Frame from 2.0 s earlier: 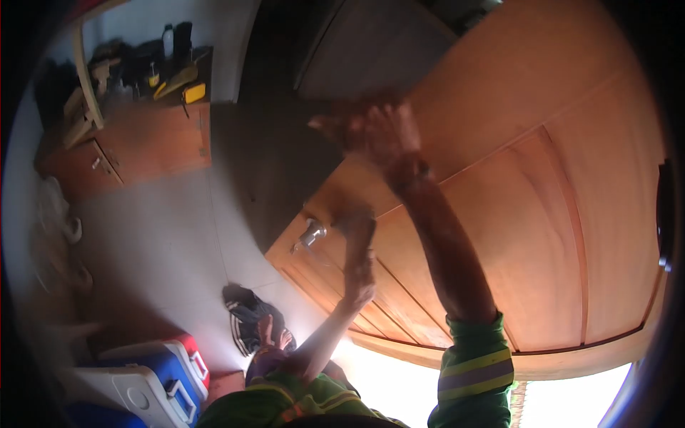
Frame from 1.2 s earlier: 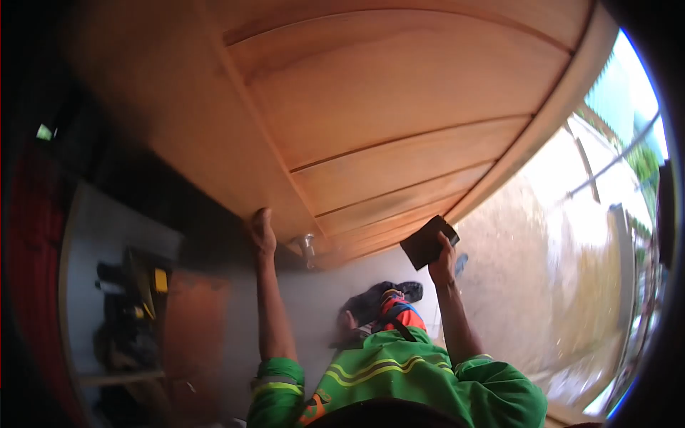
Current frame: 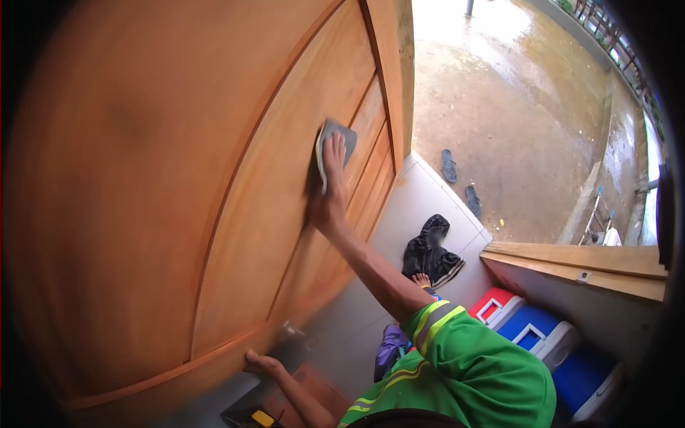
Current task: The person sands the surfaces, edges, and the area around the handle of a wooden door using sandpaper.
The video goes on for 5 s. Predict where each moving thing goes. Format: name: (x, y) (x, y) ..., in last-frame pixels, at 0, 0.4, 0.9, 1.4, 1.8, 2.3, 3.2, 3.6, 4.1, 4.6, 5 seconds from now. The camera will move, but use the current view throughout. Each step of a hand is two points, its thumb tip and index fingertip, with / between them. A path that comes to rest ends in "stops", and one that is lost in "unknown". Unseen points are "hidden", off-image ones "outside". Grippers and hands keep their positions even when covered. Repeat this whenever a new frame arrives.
wooden panel door with lever handle: (257, 203) (256, 203) (281, 212) (264, 236) (241, 280) (258, 288) (297, 221) (293, 212) (299, 229) (293, 217) (289, 211)
folded gray and yellow sandpaper: (336, 150) (420, 230) (459, 254) (468, 293) (465, 337) (478, 364) (341, 233) (343, 217) (300, 260) (309, 222) (294, 261)
left hand: (244, 352)/(231, 348) (239, 348)/(235, 343) (234, 346)/(230, 342) (243, 337)/(236, 330) (253, 340)/(249, 332) (247, 336)/(239, 325) (240, 340)/(228, 341) (250, 330)/(227, 343) (240, 339)/(217, 331) stops
right hand: (330, 181)/(336, 141) (421, 229)/(421, 220) (463, 248)/(462, 242) (470, 286)/(470, 283) (466, 329)/(466, 327) (480, 355)/(481, 351) (341, 243)/(343, 222) (334, 230)/(332, 217) (310, 254)/(302, 254) (316, 227)/(304, 225) (304, 260)/(290, 269)

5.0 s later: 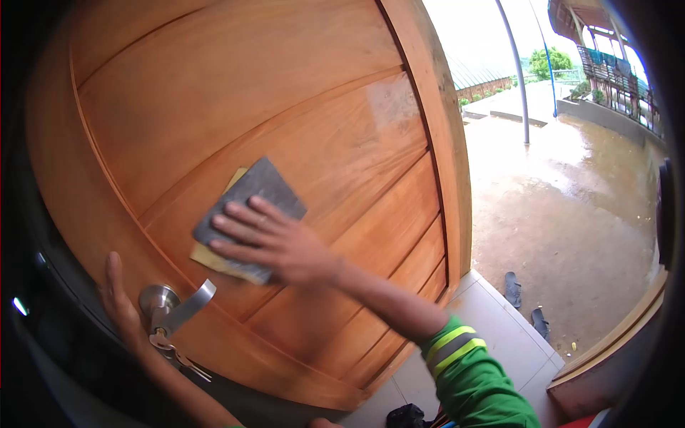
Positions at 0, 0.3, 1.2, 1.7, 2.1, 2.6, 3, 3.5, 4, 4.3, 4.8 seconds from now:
wooden panel door with lever handle: (284, 182) (290, 172) (282, 182) (268, 211) (257, 214) (257, 218) (253, 219) (253, 219) (254, 222) (252, 222) (248, 225)
folded gray and yellow sandpaper: (249, 220) (293, 158) (256, 170) (256, 196) (242, 256) (302, 259) (285, 197) (215, 238) (217, 246) (236, 259) (232, 258)
left hand: (109, 255)/(114, 248) (110, 262)/(108, 255) (113, 264)/(106, 259) (157, 259)/(92, 254) (159, 260)/(92, 255) (159, 258)/(97, 251) (160, 259)/(95, 252) (158, 258)/(93, 254) (158, 257)/(97, 251) stops
right hand: (268, 245)/(236, 217) (306, 164)/(310, 120) (267, 201)/(238, 161) (266, 215)/(243, 178) (230, 277)/(202, 242) (309, 277)/(288, 254) (276, 230)/(272, 207) (214, 282)/(181, 252) (208, 290)/(181, 256) (253, 315)/(212, 284) (239, 310)/(210, 281)

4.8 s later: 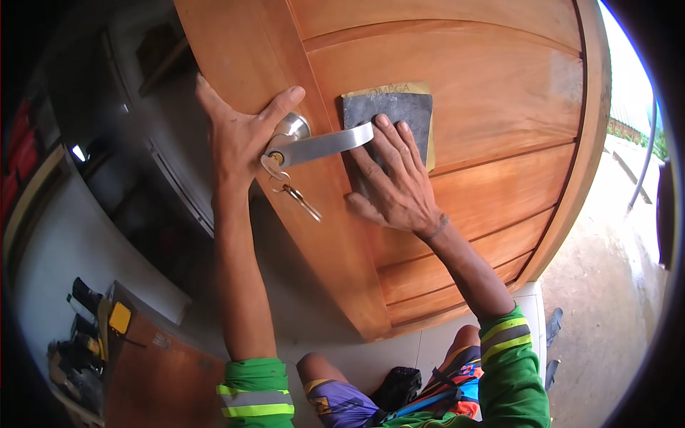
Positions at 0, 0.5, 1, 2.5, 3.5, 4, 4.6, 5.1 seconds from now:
folded gray and yellow sandpaper: (387, 128) (390, 129) (393, 129) (377, 121) (362, 51) (373, 101) (374, 107) (359, 60)
right hand: (362, 188)/(354, 140) (364, 193)/(356, 155) (373, 189)/(364, 165) (346, 158)/(338, 119) (335, 115)/(319, 74) (343, 151)/(334, 114) (350, 167)/(341, 131) (343, 132)/(326, 92)

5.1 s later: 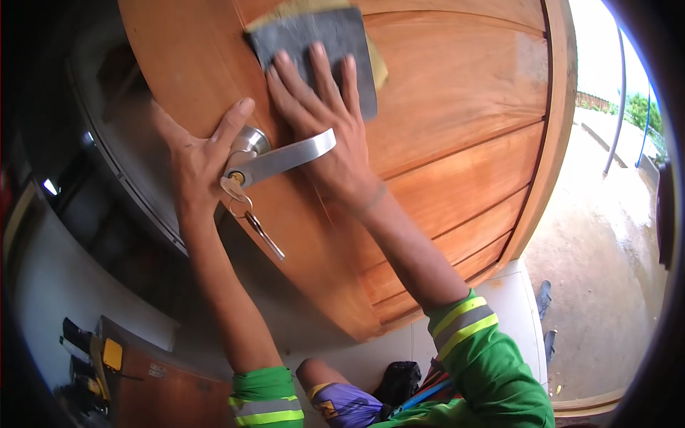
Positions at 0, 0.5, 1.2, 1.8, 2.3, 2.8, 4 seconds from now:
wooden panel door with lever handle: (385, 102) (399, 102) (402, 92) (408, 92) (388, 91) (388, 89) (375, 87)
folded gray and yellow sandpaper: (316, 62) (357, 111) (466, 67) (353, 85) (507, 122) (537, 113) (545, 58)
left hand: (249, 100)/(177, 89) (244, 99)/(177, 90) (235, 100)/(172, 88) (221, 105)/(164, 94) (200, 116)/(153, 100) (199, 116)/(154, 103) (181, 132)/(138, 117)
right hand: (304, 139)/(283, 99) (367, 169)/(354, 130) (415, 102)/(423, 67) (381, 132)/(366, 90) (480, 142)/(491, 116) (513, 108)/(524, 89) (529, 72)/(545, 51)

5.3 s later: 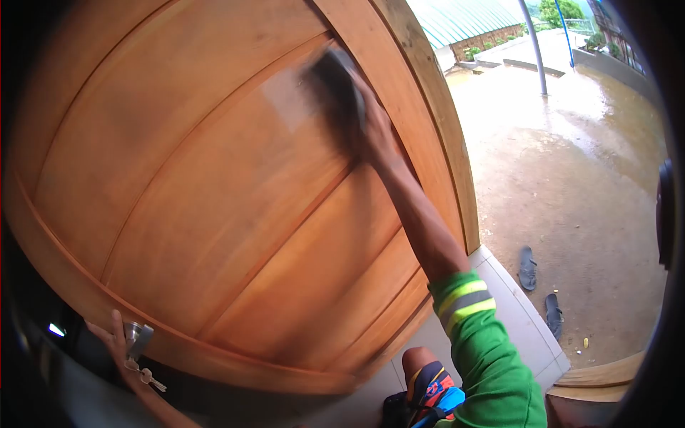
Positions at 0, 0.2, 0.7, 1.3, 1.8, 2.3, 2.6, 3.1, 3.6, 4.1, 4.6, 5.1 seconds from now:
wooden panel door with lever handle: (225, 193) (228, 188) (228, 192) (233, 189) (229, 189) (223, 191) (226, 193) (225, 189) (232, 188) (224, 193) (214, 211) (208, 228)
folded gray and yellow sandpaper: (335, 86) (316, 44) (353, 100) (254, 190) (248, 252) (297, 212) (220, 276) (366, 139) (223, 223) (192, 240) (175, 286) (181, 272)
right hand: (349, 96)/(346, 67) (336, 75)/(332, 45) (356, 111)/(354, 78) (282, 209)/(267, 183) (275, 256)/(250, 241) (312, 235)/(287, 216) (262, 269)/(235, 251) (355, 172)/(348, 142) (262, 227)/(244, 203) (227, 251)/(193, 238) (212, 284)/(175, 274) (217, 280)/(179, 268)

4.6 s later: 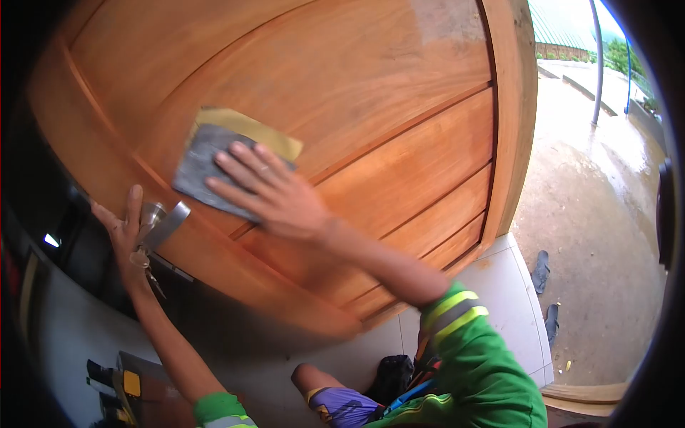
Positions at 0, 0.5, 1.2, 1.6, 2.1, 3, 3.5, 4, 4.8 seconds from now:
wooden panel door with lever handle: (300, 96) (292, 109) (295, 111) (303, 100) (302, 90) (297, 92) (303, 92) (304, 92) (252, 130)
folded gray and yellow sandpaper: (233, 164) (248, 147) (361, 7) (424, 8) (462, 35) (433, 70) (471, 24) (404, 9) (331, 5)
left hand: (133, 187)/(100, 182) (134, 186)/(97, 183) (133, 188)/(95, 186) (131, 193)/(99, 186) (127, 202)/(99, 193) (123, 205)/(105, 193) (125, 195)/(98, 191) (124, 195)/(100, 191) (145, 179)/(107, 183)
right hand: (280, 172)/(242, 146) (288, 168)/(251, 139) (345, 47)/(340, 6) (412, 40)/(411, 5) (462, 50)/(466, 25) (417, 106)/(410, 68) (394, 42)/(404, 11) (383, 41)/(397, 6) (312, 67)/(297, 16)

